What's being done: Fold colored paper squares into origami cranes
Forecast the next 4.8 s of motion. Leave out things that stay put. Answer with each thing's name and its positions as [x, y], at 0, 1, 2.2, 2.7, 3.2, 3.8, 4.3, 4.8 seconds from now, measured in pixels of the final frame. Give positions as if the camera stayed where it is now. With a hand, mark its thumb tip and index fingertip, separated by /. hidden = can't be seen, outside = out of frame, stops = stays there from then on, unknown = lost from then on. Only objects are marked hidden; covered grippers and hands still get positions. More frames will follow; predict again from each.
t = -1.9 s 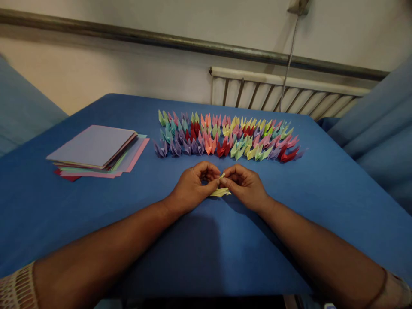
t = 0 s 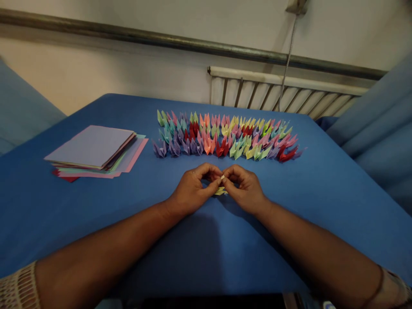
yellow origami crane: [221, 189] [221, 188] [217, 191] [216, 180] [219, 181] [222, 182] [226, 177] [223, 173]
left hand: [224, 181]/[222, 177] [225, 183]/[222, 175] [224, 180]/[223, 177] [217, 169]/[213, 171] [220, 176]/[220, 170] [219, 174]/[219, 173] [219, 179]/[219, 181] [218, 179]/[218, 181]
right hand: [222, 180]/[224, 183] [227, 167]/[224, 178] [220, 180]/[221, 182] [218, 189]/[221, 175] [224, 185]/[220, 180] [228, 185]/[221, 179] [222, 184]/[225, 171] [222, 179]/[228, 173]

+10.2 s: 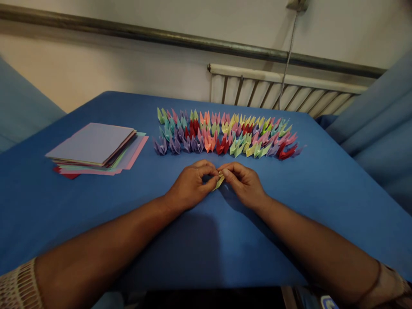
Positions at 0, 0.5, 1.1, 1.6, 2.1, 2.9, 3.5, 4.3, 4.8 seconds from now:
left hand: [220, 178]/[221, 182] [221, 175]/[220, 181] [217, 169]/[216, 170] [220, 175]/[219, 173] [217, 173]/[218, 175] [219, 176]/[222, 175] [220, 174]/[219, 176] [220, 174]/[223, 171] [219, 176]/[220, 174]
right hand: [223, 172]/[220, 176] [222, 176]/[221, 177] [221, 176]/[221, 173] [223, 178]/[222, 181] [222, 178]/[221, 177] [223, 178]/[221, 180] [220, 182]/[219, 178] [221, 177]/[221, 183] [222, 178]/[223, 183]

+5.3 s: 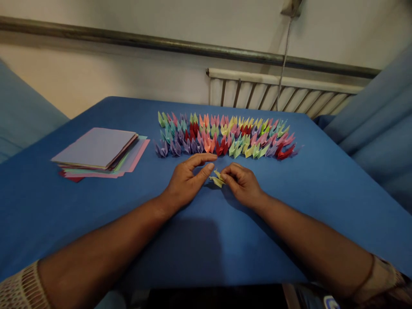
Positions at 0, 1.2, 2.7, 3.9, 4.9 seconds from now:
left hand: [215, 167]/[218, 159] [216, 176]/[219, 174] [208, 177]/[209, 178] [219, 184]/[216, 182] [214, 166]/[219, 164]
right hand: [223, 176]/[222, 181] [223, 178]/[222, 177] [227, 176]/[227, 178] [217, 187]/[218, 188] [222, 185]/[219, 186]

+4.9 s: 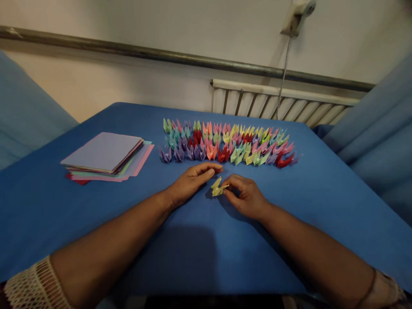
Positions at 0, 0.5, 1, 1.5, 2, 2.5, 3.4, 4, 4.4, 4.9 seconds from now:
yellow origami crane: [217, 189] [220, 183] [219, 183] [219, 182] [218, 183] [217, 186] [157, 138] stops
left hand: [217, 173]/[222, 170] [215, 184]/[217, 184] [210, 184]/[210, 188] [214, 180]/[214, 180] [213, 186]/[216, 182] [213, 187]/[215, 188] [157, 138]/[156, 140] [159, 140]/[159, 138] [158, 140]/[158, 140] [157, 139]/[157, 135]
right hand: [224, 191]/[221, 192] [227, 186]/[226, 188] [229, 187]/[228, 189] [224, 186]/[225, 183] [226, 187]/[226, 181] [223, 188]/[222, 187] [221, 188]/[220, 191] stops

